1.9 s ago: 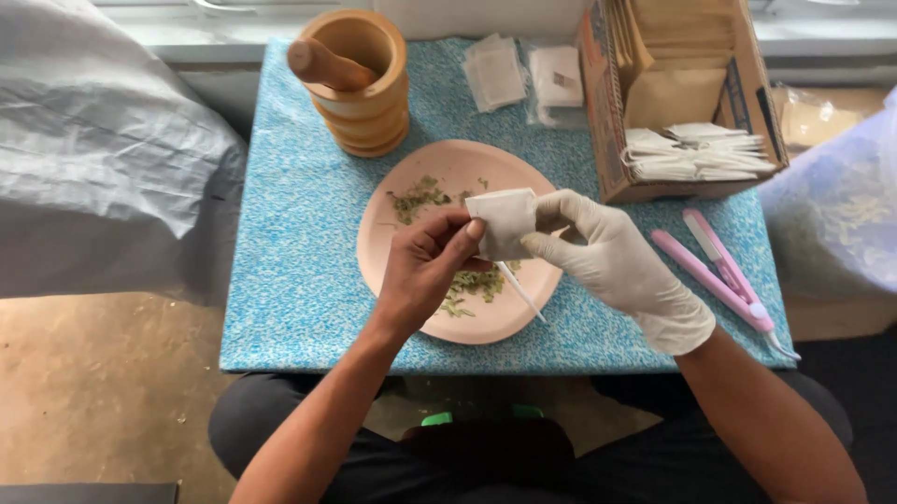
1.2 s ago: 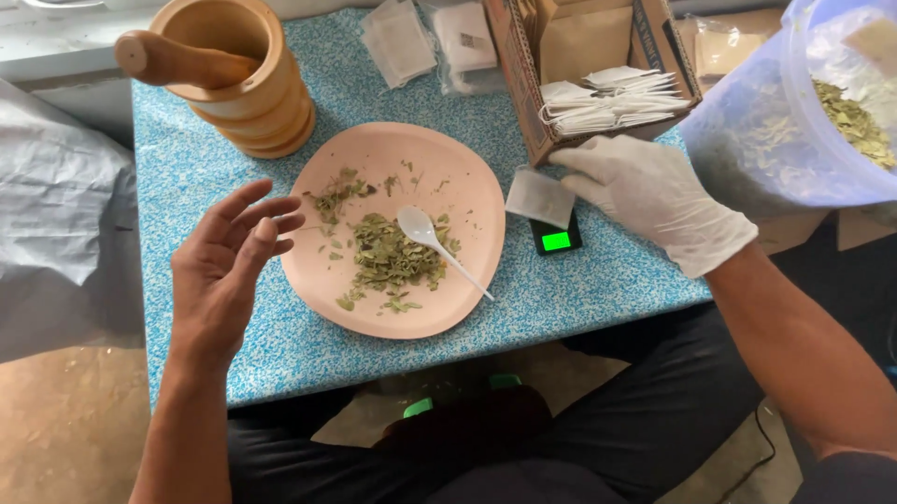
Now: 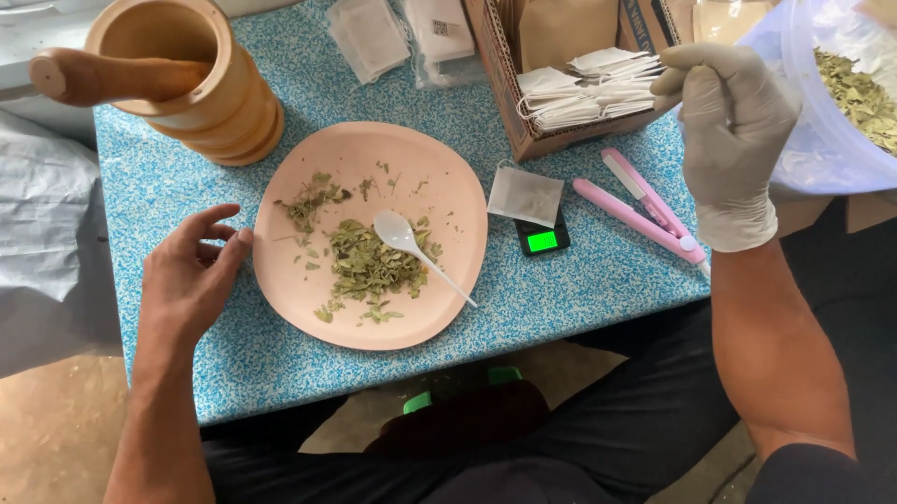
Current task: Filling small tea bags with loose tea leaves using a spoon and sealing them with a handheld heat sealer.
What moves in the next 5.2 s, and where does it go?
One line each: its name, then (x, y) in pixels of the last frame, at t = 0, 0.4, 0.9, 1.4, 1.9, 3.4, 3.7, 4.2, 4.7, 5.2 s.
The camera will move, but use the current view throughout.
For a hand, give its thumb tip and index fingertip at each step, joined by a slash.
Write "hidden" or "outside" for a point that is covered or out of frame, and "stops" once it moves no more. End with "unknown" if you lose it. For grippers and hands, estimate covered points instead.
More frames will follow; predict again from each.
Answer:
white tea bag: (526, 196) (526, 196) (526, 196) (517, 199) (509, 204) (333, 256) (322, 251) (342, 262) (314, 262) (280, 241)
pink plate with tea leaves: (370, 234) (353, 236) (342, 242) stops
left hand: (246, 234)/(241, 211) (246, 236)/(241, 201) (201, 230)/(195, 205) (171, 224)/(170, 200) (180, 221)/(177, 195) (342, 294)/(344, 248) (336, 287)/(349, 252) (345, 284)/(360, 250) (342, 286)/(343, 244) (304, 276)/(278, 205)
right hand: (698, 64)/(674, 55) (674, 75)/(653, 68) (523, 176)/(527, 157) (507, 190)/(497, 144) (492, 245)/(465, 146) (321, 295)/(293, 210) (343, 290)/(332, 241) (356, 296)/(339, 257) (344, 279)/(314, 223) (412, 253)/(438, 238)

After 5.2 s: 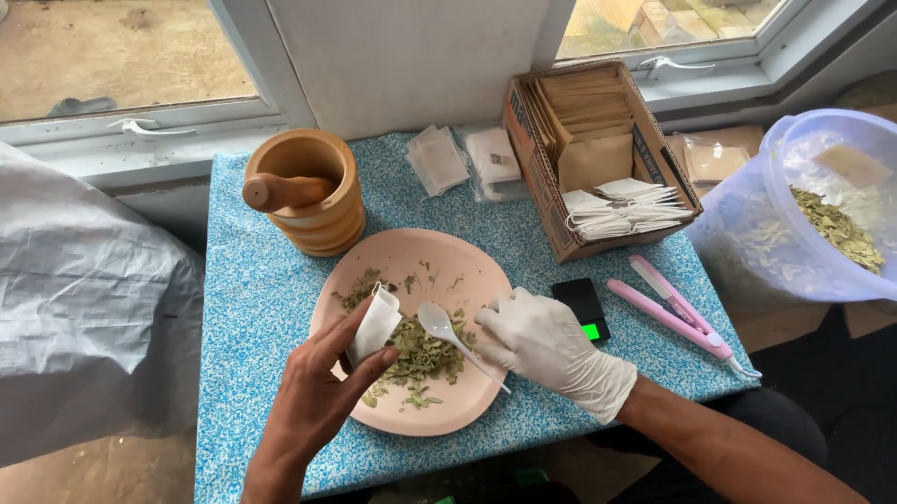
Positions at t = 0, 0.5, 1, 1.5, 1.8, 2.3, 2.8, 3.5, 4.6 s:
white tea bag: (374, 326) (371, 323) (371, 323) (372, 321) (376, 334) (384, 349) (375, 359) (390, 345) (378, 342)
white plastic spoon: (458, 343) (460, 344) (470, 315) (500, 277) (466, 304) (444, 324) (435, 335) (440, 331) (446, 331)
left hand: (394, 358)/(375, 296) (390, 353)/(373, 293) (388, 352)/(373, 295) (387, 346)/(373, 289) (387, 357)/(378, 304) (392, 370)/(375, 286) (357, 381)/(364, 288) (389, 371)/(389, 298) (375, 355)/(378, 332)
right hand: (473, 342)/(497, 329) (461, 353)/(494, 344) (465, 323)/(503, 322) (525, 280)/(514, 260) (500, 302)/(474, 284) (468, 321)/(450, 311) (454, 338)/(441, 323) (466, 333)/(450, 317) (467, 320)/(445, 319)

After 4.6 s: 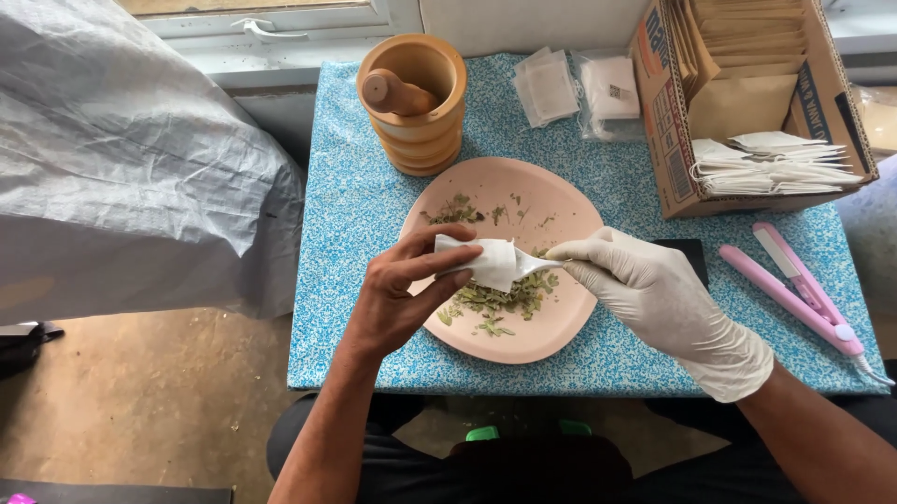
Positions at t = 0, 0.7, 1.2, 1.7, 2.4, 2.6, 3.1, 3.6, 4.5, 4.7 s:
white tea bag: (476, 262) (443, 238) (478, 243) (564, 291) (697, 272) stops
white plastic spoon: (547, 263) (550, 265) (541, 271) (570, 282) stops
left hand: (468, 275)/(477, 253) (426, 245)/(426, 210) (454, 248)/(458, 214) (550, 302)/(554, 271) (468, 254)/(459, 206) (459, 248)/(449, 203) (433, 235)/(424, 195) (429, 234)/(420, 197) (413, 230)/(405, 194) (416, 231)/(409, 197)
right hand: (569, 257)/(545, 251) (579, 264)/(566, 258) (552, 287)/(549, 263) (575, 298)/(575, 280) (704, 269)/(720, 257) (778, 244)/(788, 233) (759, 307)/(741, 290) (778, 275)/(776, 271) (788, 290)/(780, 289) (754, 288)/(751, 317)

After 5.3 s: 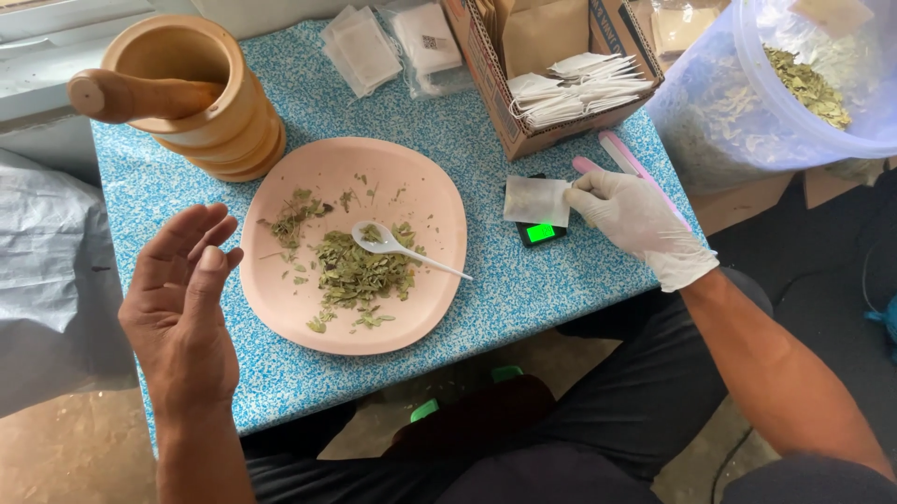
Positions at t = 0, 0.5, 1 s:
white tea bag: (537, 200) (503, 251) (358, 261)
left hand: (217, 252)/(198, 214) (356, 290)/(359, 242) (346, 287)/(371, 270)
right hand: (566, 196)/(575, 217) (535, 238)/(524, 237) (406, 238)/(396, 207)

